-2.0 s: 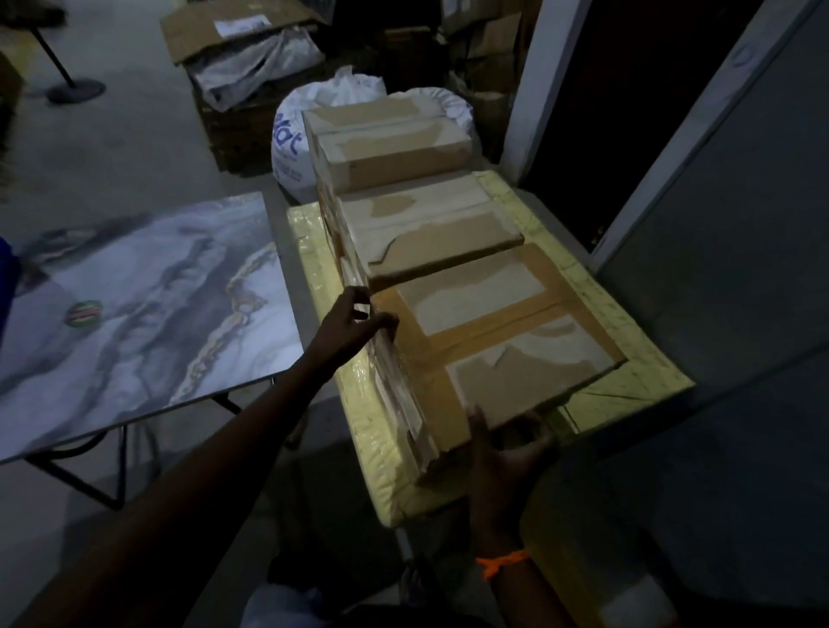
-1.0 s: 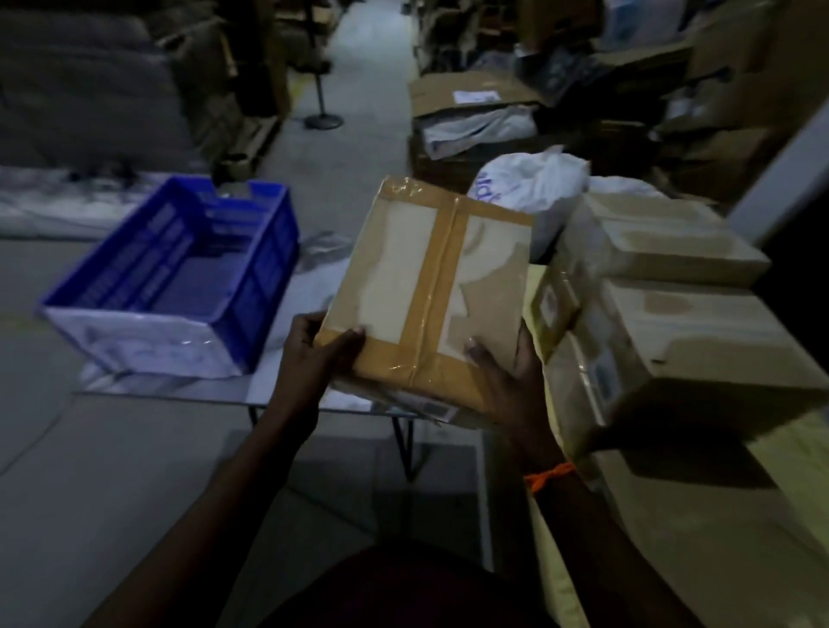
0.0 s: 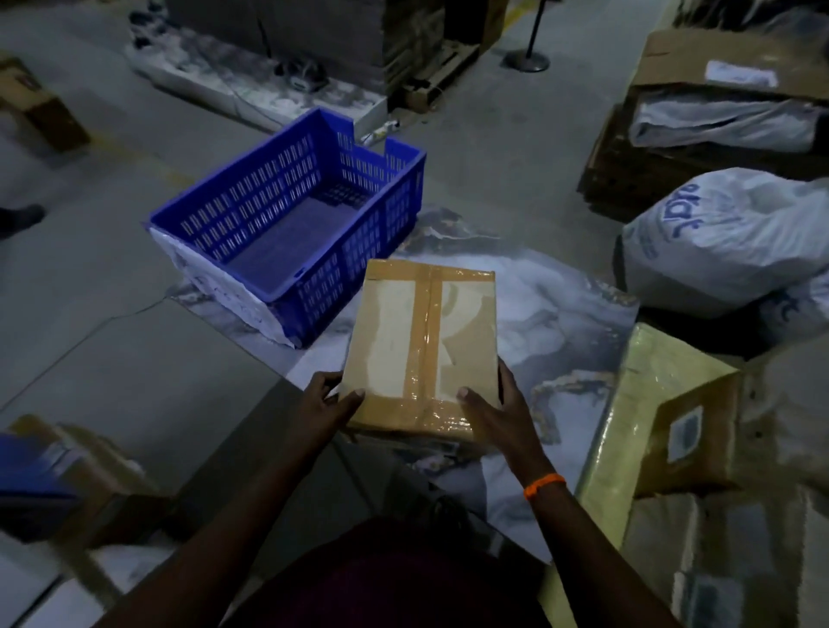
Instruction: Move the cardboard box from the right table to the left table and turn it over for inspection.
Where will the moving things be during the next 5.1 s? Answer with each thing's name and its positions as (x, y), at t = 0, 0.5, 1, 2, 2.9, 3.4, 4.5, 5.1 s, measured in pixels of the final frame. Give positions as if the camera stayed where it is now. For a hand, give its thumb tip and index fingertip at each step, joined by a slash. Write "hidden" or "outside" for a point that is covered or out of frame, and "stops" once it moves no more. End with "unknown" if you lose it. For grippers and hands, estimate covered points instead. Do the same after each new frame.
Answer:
taped cardboard box: (422, 350) (428, 351) (445, 339) (461, 308) (467, 305) (453, 350) (456, 364) (475, 273)
left hand: (363, 390)/(349, 375) (362, 348)/(350, 341) (405, 334)/(378, 307) (357, 282)/(374, 293) (408, 309)/(392, 247) (337, 352)/(372, 367) (375, 263)/(400, 291) (370, 260)/(392, 275)
right hand: (458, 387)/(482, 353) (487, 359)/(500, 338) (495, 330)/(507, 306) (558, 349)/(546, 339) (599, 290)/(553, 297) (571, 390)/(528, 392) (547, 296)/(519, 307) (604, 301)/(563, 290)

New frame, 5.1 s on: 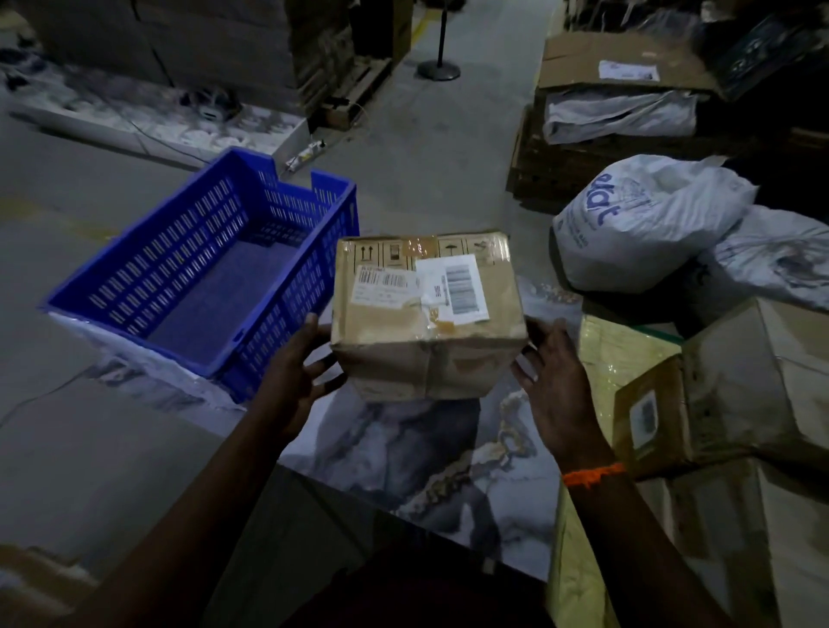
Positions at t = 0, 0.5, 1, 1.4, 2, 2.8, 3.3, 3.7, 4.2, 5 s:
taped cardboard box: (427, 315) (455, 350) (394, 341) (379, 336) (426, 369) (417, 378) (418, 356) (422, 388) (424, 390) (434, 370)
left hand: (316, 320)/(342, 330) (369, 355)/(365, 353) (314, 367)/(330, 322) (302, 345)/(290, 345) (310, 377)/(320, 354) (312, 325)/(318, 337) (308, 353)/(317, 361) (320, 421)/(327, 426) (344, 326)/(349, 337) (327, 394)/(325, 394)
right hand: (556, 324)/(516, 316) (582, 374)/(543, 358) (482, 353)/(479, 336) (480, 364)/(469, 379) (518, 369)/(522, 355) (504, 324)/(495, 336) (526, 347)/(517, 354) (534, 404)/(524, 423) (504, 309)/(487, 343) (552, 383)/(542, 387)

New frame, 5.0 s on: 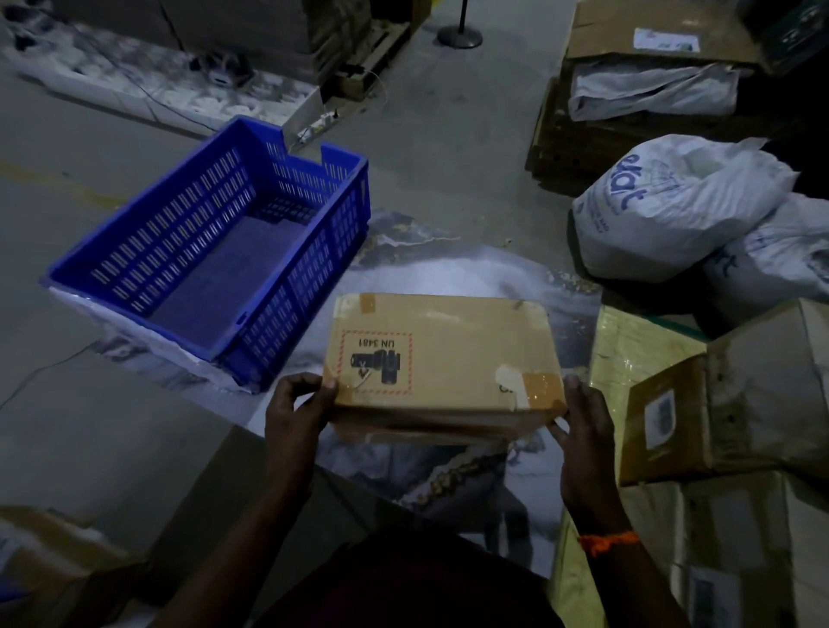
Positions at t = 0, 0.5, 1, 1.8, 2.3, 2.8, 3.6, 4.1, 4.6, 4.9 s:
taped cardboard box: (443, 365) (442, 371) (441, 366) (444, 369) (443, 369) (440, 400) (431, 372) stops
left hand: (330, 386)/(328, 385) (389, 376)/(389, 342) (428, 371)/(421, 333) (398, 425)/(399, 373) (363, 424)/(340, 383) (343, 348)/(344, 336) (405, 368)/(400, 330) (417, 374)/(412, 342) (404, 450)/(400, 406) (405, 454)/(401, 407)
right hand: (569, 384)/(558, 388) (489, 369)/(509, 334) (445, 365)/(460, 327) (478, 423)/(493, 372) (519, 442)/(536, 409) (528, 364)/(525, 351) (446, 363)/(459, 329) (438, 364)/(445, 333) (458, 441)/(461, 402) (457, 440)/(460, 402)

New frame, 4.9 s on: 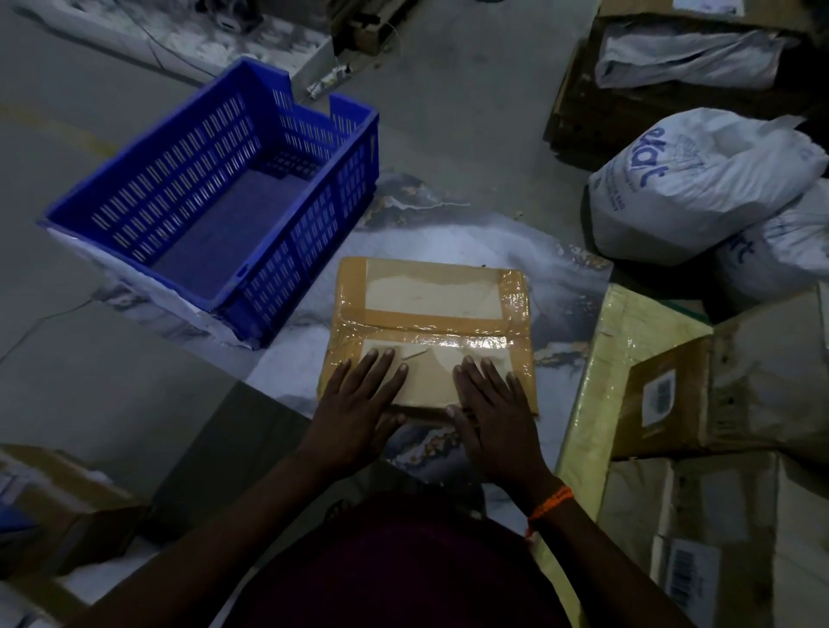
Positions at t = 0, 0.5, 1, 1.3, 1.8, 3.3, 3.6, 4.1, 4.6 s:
taped cardboard box: (430, 337) (428, 340) (441, 352) (442, 308) (442, 291) (444, 292) (446, 302) (434, 348) (432, 344)
left hand: (401, 414)/(400, 369) (358, 409)/(338, 363) (349, 316)/(333, 286) (352, 263)/(343, 253) (418, 285)/(414, 254) (346, 321)/(324, 280) (342, 309)/(335, 282) (356, 309)/(363, 291) (402, 331)/(398, 295)
right hand: (454, 404)/(460, 367) (494, 414)/(518, 382) (532, 327)/(537, 315) (524, 281)/(528, 288) (450, 284)/(465, 258) (512, 358)/(547, 321) (522, 346)/(540, 320) (509, 317)/(516, 321) (432, 332)/(459, 292)

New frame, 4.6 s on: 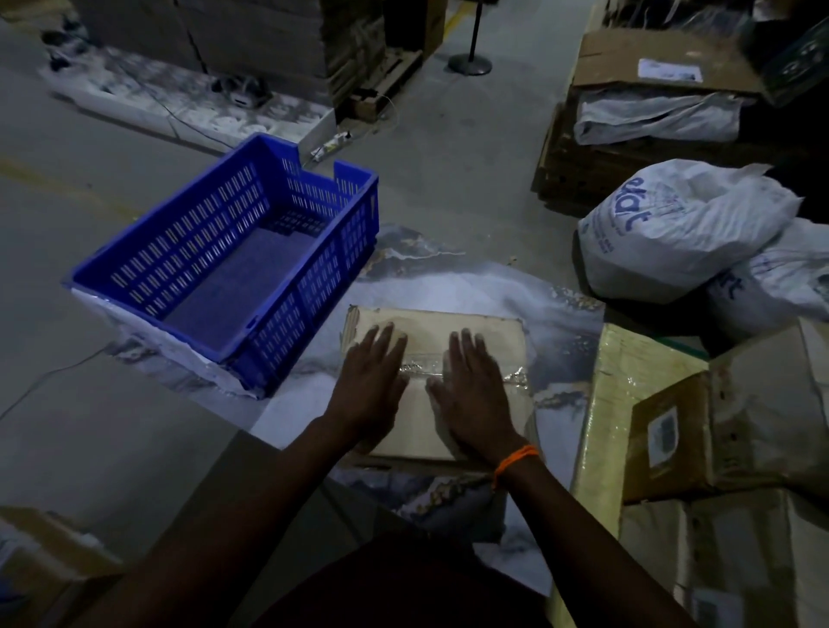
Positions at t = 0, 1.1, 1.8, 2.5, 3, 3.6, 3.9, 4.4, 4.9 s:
taped cardboard box: (434, 387) (432, 384) (431, 380) (448, 354) (444, 344) (434, 342) (386, 321) (431, 346) (392, 323)
left hand: (404, 375)/(400, 341) (410, 445)/(410, 407) (366, 437)/(333, 384) (379, 311)/(370, 286) (417, 334)/(408, 303) (403, 364)/(389, 315) (331, 337)/(317, 304) (385, 355)/(372, 318) (315, 333)/(307, 307)
right hand: (433, 376)/(458, 336) (458, 443)/(459, 408) (504, 437)/(522, 422) (521, 330)/(532, 326) (450, 338)/(475, 308) (507, 353)/(531, 332) (486, 315)/(485, 306) (525, 352)/(503, 379) (513, 351)/(488, 371)

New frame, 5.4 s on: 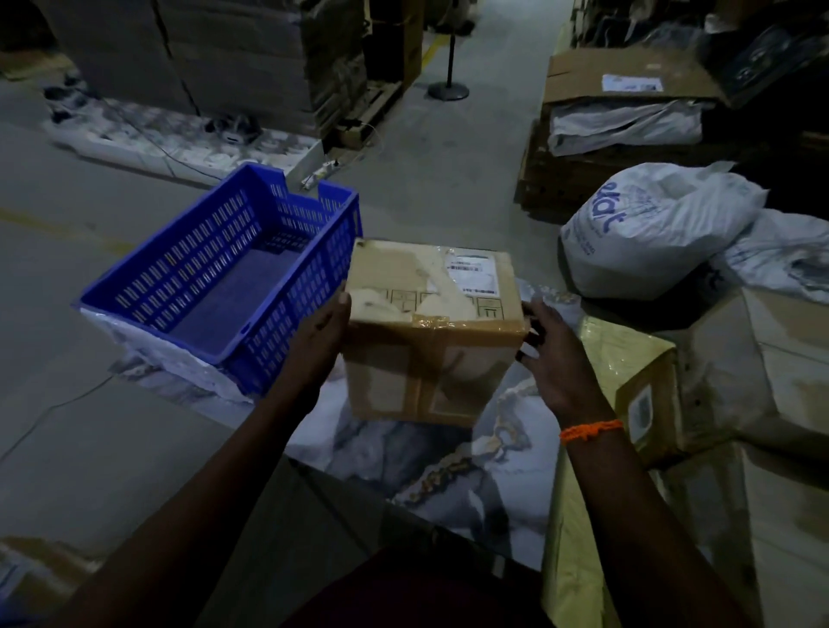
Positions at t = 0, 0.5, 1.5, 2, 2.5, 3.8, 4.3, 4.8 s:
taped cardboard box: (434, 330) (442, 346) (443, 342) (439, 346) (434, 315) (427, 360) (417, 309) (424, 320)
left hand: (348, 295)/(369, 288) (414, 319)/(408, 272) (418, 393)/(416, 350) (389, 313)/(370, 280) (382, 296)/(363, 262) (360, 277)/(377, 291) (295, 282)/(339, 291) (330, 304)/(339, 307)
right hand: (532, 301)/(509, 307) (461, 321)/(469, 291) (459, 385)/(465, 350) (493, 312)/(523, 288) (518, 275)/(514, 277) (485, 273)/(473, 297) (544, 299)/(501, 303) (519, 300)/(522, 302)

